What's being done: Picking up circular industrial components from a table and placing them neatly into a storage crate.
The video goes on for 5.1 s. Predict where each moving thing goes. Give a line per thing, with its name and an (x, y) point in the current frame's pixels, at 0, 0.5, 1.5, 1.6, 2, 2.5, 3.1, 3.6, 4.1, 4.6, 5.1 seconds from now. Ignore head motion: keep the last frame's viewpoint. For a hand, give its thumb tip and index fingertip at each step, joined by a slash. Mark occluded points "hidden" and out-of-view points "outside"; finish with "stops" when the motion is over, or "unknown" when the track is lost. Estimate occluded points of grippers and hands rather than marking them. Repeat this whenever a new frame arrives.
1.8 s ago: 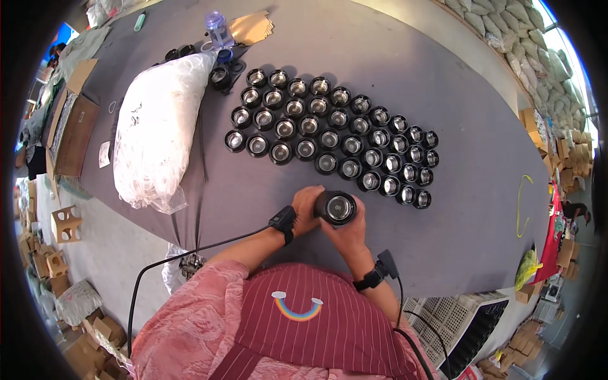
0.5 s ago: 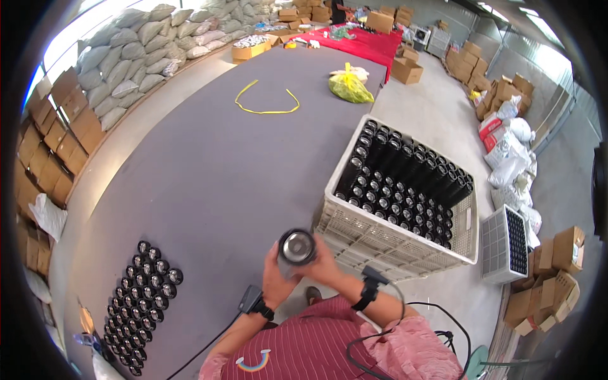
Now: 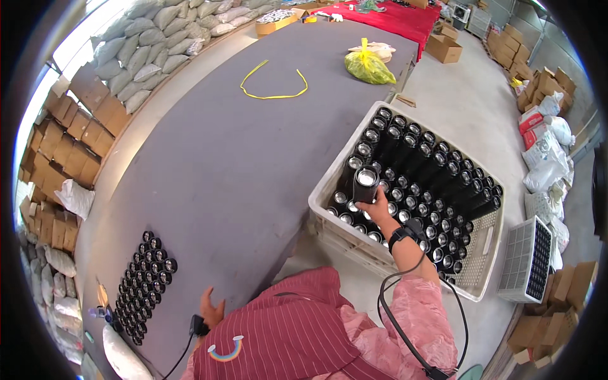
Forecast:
stack of black round lids: (366, 184) (349, 183) hidden hidden hidden hidden hidden hidden hidden hidden hidden
stack of black round lids: (170, 265) (170, 265) (170, 265) (170, 265) (170, 265) (169, 266) (157, 282) (154, 281) (154, 289) (144, 291) (152, 297)
stack of black round lids: (138, 340) (138, 340) (138, 340) (138, 340) (138, 340) (138, 340) (138, 342) (135, 338) (137, 335) (140, 329) (136, 321)
left hand: (224, 302)/(212, 288) (213, 327)/(203, 317) (210, 338)/(200, 333) (206, 339)/(196, 335) (191, 359)/(184, 355) (168, 361)/(163, 359) (150, 346)/(138, 343) (146, 339)/(136, 338) (149, 336)/(137, 332) (154, 331)/(138, 324) (150, 322)/(134, 320)
right hand: (356, 206)/(368, 185) (339, 204)/(351, 188) (259, 226)/(265, 218) (248, 233)/(253, 225) (201, 268)/(196, 257) (189, 266)/(179, 249) (178, 280)/(166, 265) (175, 279)/(162, 262) (176, 289)/(159, 272) (165, 293)/(152, 274) (172, 304)/(162, 280)

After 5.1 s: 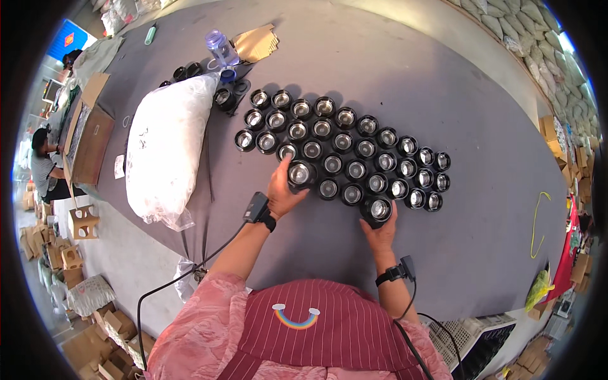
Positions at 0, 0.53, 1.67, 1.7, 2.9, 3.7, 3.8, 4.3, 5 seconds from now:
stack of black round lids: (377, 210) (373, 208) (364, 224) (367, 225) (360, 231) (458, 347) (467, 354) (479, 356) (467, 329)
stack of black round lids: (300, 175) (304, 173) (338, 198) (338, 199) hidden hidden hidden hidden hidden
left hand: (305, 189)/(286, 154) (309, 188)/(295, 163) (338, 209)/(332, 183) (338, 209)/(332, 184) (352, 229)/(347, 210) (430, 331)/(449, 319) (440, 341)/(462, 328) (449, 307)/(462, 295) (420, 298)/(431, 291)
right hand: (362, 222)/(394, 201) (355, 217)/(383, 199) (354, 233)/(376, 215) (355, 233)/(378, 216) (349, 234)/(365, 207) (436, 335)/(458, 325) (445, 342)/(462, 333) (463, 347)/(475, 344) (452, 323)/(464, 318)

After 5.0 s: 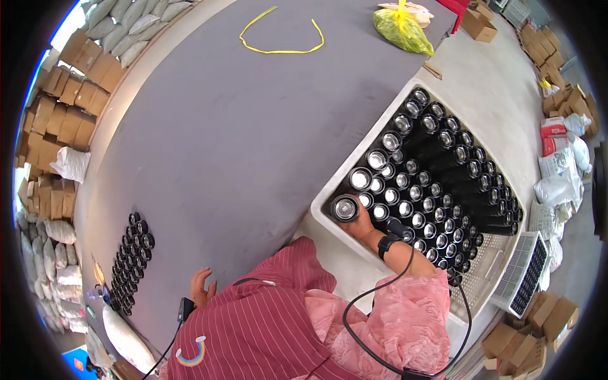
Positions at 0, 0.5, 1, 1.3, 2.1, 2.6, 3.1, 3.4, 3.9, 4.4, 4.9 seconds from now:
stack of black round lids: (345, 208) (341, 203) (365, 191) hidden hidden hidden hidden hidden hidden hidden hidden
stack of black round lids: (148, 240) (148, 240) (148, 240) (148, 240) (148, 240) (150, 241) (143, 256) (145, 255) (134, 266) (130, 270) (132, 276)
stack of black round lids: (127, 311) (127, 311) (127, 311) (127, 311) (127, 311) (131, 308) (131, 315) (127, 306) (129, 307) (130, 300) (125, 294)
left hand: (213, 283)/(208, 272) (212, 281)/(208, 273) (221, 298)/(216, 292) (208, 308)/(203, 304) (159, 325)/(153, 323) (139, 309)/(129, 307) (138, 315)/(130, 314) (135, 306)/(126, 304) (137, 307)/(127, 304) (141, 301)/(127, 296) (135, 294)/(121, 293)
right hand: (337, 221)/(344, 197) (340, 215)/(347, 200) (360, 208)/(358, 193) (344, 206)/(347, 188) (181, 247)/(173, 230) (170, 239)/(157, 222) (163, 255)/(149, 240) (165, 252)/(151, 237) (153, 264)/(138, 250) (148, 269)/(135, 251) (151, 275)/(135, 260)

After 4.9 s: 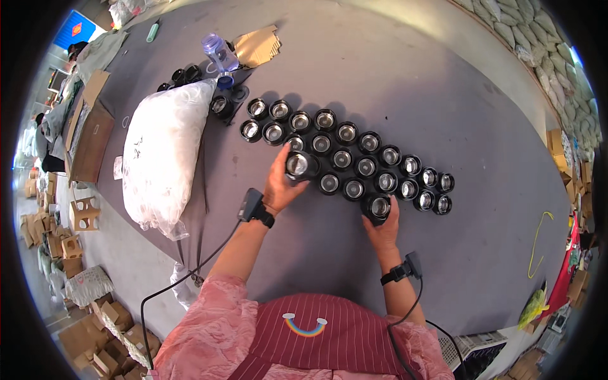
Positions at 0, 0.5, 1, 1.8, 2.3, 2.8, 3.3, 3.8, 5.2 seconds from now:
stack of black round lids: (377, 208) (383, 211) (359, 191) (378, 212) (340, 208) (388, 272) (440, 363) (478, 376) hidden
stack of black round lids: (299, 165) (309, 183) (304, 186) (333, 206) hidden hidden hidden hidden hidden
left hand: (307, 183)/(287, 145) (312, 197)/(303, 165) (308, 201)/(295, 169) (333, 219)/(326, 187) (335, 214)/(328, 191) (373, 281)/(380, 257) (409, 356)/(435, 339) (450, 313)/(462, 298) (448, 326)/(461, 309)
right hand: (366, 217)/(393, 196) (368, 219)/(404, 201) (348, 201)/(373, 177) (356, 223)/(384, 199) (331, 223)/(354, 195) (361, 282)/(394, 259) (418, 357)/(440, 350) (467, 367)/(474, 369) (466, 365)/(469, 369)

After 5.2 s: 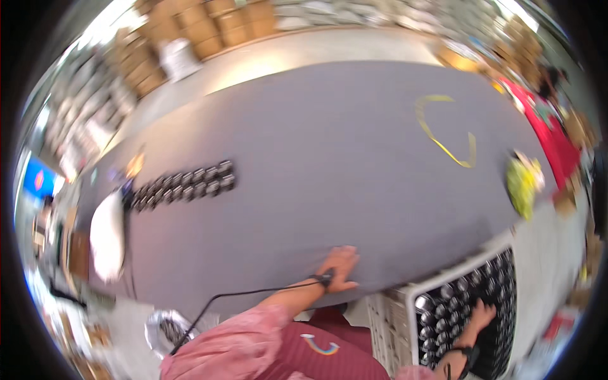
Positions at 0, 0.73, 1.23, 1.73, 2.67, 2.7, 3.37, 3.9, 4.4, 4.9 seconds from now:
stack of black round lids: (228, 182) (228, 182) (235, 188) (202, 195) (194, 198) (194, 198) (187, 195) (179, 202) (165, 197) (175, 201)
stack of black round lids: (128, 218) (128, 218) (128, 218) (127, 222) (133, 213) (133, 213) (138, 215) (141, 204) (143, 206) (152, 205)
left hand: (355, 284)/(357, 257) (176, 277)/(176, 268) (139, 232)/(128, 224) (135, 228)/(127, 220) (143, 221)/(135, 210) (143, 222)/(136, 210) (151, 225)/(141, 212) (155, 213)/(141, 198) (156, 216)/(143, 204) (166, 216)/(154, 200)
right hand: (478, 303)/(489, 303) (239, 237)/(243, 227) (238, 198)/(241, 177) (208, 204)/(209, 184) (201, 208)/(196, 186) (201, 208)/(196, 186) (194, 206)/(193, 183) (187, 214)/(185, 191) (172, 211)/(172, 185) (179, 213)/(183, 188)

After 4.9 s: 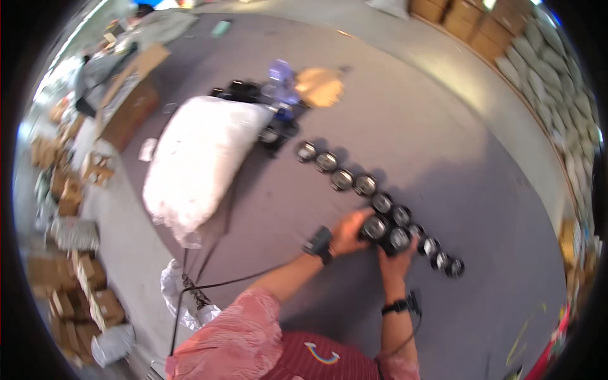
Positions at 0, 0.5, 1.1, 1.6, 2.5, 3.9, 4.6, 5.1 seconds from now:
stack of black round lids: (396, 239) (407, 264) (396, 273) (383, 268) (397, 370) outside outside hidden
stack of black round lids: (374, 228) (377, 233) (368, 266) hidden hidden hidden hidden hidden
left hand: (367, 242)/(372, 209) (370, 246)/(371, 219) (367, 275)/(368, 251) (368, 274)/(368, 251) (381, 372)/(385, 358) outside outside outside
right hand: (379, 246)/(415, 232) (390, 270)/(421, 261) (376, 283)/(414, 265) (367, 280)/(397, 261) outside/(389, 369) outside outside outside

